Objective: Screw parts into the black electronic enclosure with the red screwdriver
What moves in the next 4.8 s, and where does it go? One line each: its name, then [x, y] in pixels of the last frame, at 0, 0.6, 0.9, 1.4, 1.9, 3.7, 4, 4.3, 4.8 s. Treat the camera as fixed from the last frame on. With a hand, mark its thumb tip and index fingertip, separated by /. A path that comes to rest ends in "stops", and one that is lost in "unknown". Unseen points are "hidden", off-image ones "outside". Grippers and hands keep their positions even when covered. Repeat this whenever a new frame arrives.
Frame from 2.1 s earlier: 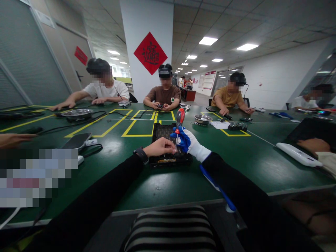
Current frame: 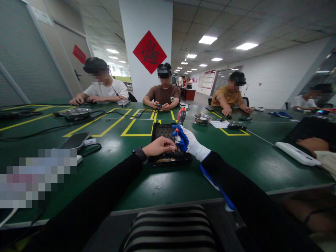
red-handled screwdriver: [180, 122] [180, 121] [181, 121] [179, 122] [177, 122] [140, 123] [139, 131] [142, 134] [146, 135]
black electronic enclosure: [169, 145] [169, 145] [169, 145] [169, 145] [169, 145] [169, 145] [169, 145] [175, 142] [184, 137]
left hand: [176, 149]/[177, 150] [176, 148]/[177, 150] [176, 149]/[177, 150] [176, 149]/[177, 151] [176, 149]/[177, 151] [141, 130]/[143, 133] [141, 138]/[141, 140] [144, 138]/[142, 141] [148, 139]/[145, 144]
right hand: [179, 126]/[176, 128] [180, 125]/[176, 127] [179, 127]/[178, 129] [179, 126]/[174, 127] [180, 126]/[173, 127] [196, 126]/[192, 128] [179, 129]/[186, 130] unknown

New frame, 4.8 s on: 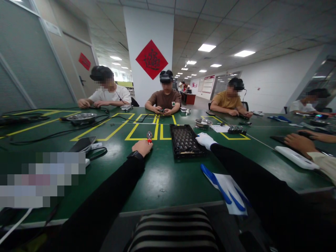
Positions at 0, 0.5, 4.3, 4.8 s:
black electronic enclosure: [187, 141] [215, 144] hidden hidden
black electronic enclosure: [288, 141] [288, 141] [243, 149] [243, 149]
right hand: [197, 138]/[198, 140] [226, 141]/[225, 141] [259, 152]/[255, 151] [248, 142]/[251, 141]

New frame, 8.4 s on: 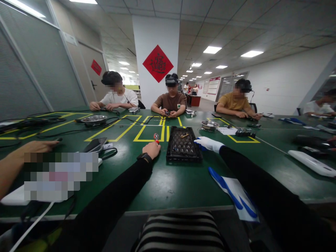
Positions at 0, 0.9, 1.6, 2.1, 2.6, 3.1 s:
red-handled screwdriver: [156, 141] [157, 133] [157, 133] [155, 125] [159, 128] [159, 140]
black electronic enclosure: [183, 145] [178, 155] stops
small tan circuit board: [184, 137] [184, 137] [184, 137] [184, 137] [177, 143] [181, 146]
left hand: [159, 145]/[157, 148] [159, 139]/[159, 142] [159, 139]/[159, 142] [157, 132]/[158, 135] [160, 135]/[160, 138] [159, 144]/[156, 149]
right hand: [195, 142]/[195, 144] [192, 151]/[191, 152] [218, 170]/[217, 159] [193, 134]/[190, 132] [177, 145]/[173, 141] [182, 148]/[173, 145]

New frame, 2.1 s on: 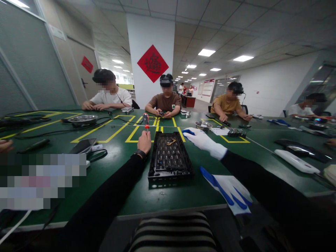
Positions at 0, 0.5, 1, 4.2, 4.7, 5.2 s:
red-handled screwdriver: [147, 125] [152, 128] [151, 141] stops
left hand: [150, 133]/[150, 136] [153, 135]/[153, 138] [152, 145]/[149, 150] unknown
right hand: [185, 135]/[183, 133] [170, 145]/[166, 142] [175, 148]/[166, 146] [173, 144]/[171, 141] stops

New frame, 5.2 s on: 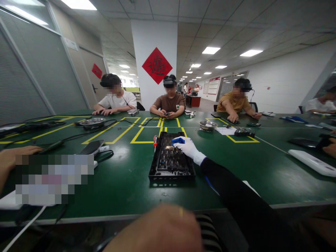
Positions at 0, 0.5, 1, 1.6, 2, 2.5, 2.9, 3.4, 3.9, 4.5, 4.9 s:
small tan circuit board: [170, 148] [171, 148] [165, 148] [169, 159] [169, 159] [168, 166] stops
left hand: [164, 201]/[174, 192] [155, 139]/[150, 145] [156, 139]/[153, 138] [161, 141]/[160, 139] [160, 143]/[160, 139] stops
right hand: [175, 146]/[173, 142] [176, 145]/[174, 141] [170, 144]/[167, 141] [174, 154]/[171, 151] [175, 156]/[171, 153] [172, 163]/[168, 159] [172, 164]/[168, 159] [172, 165]/[167, 161] stops

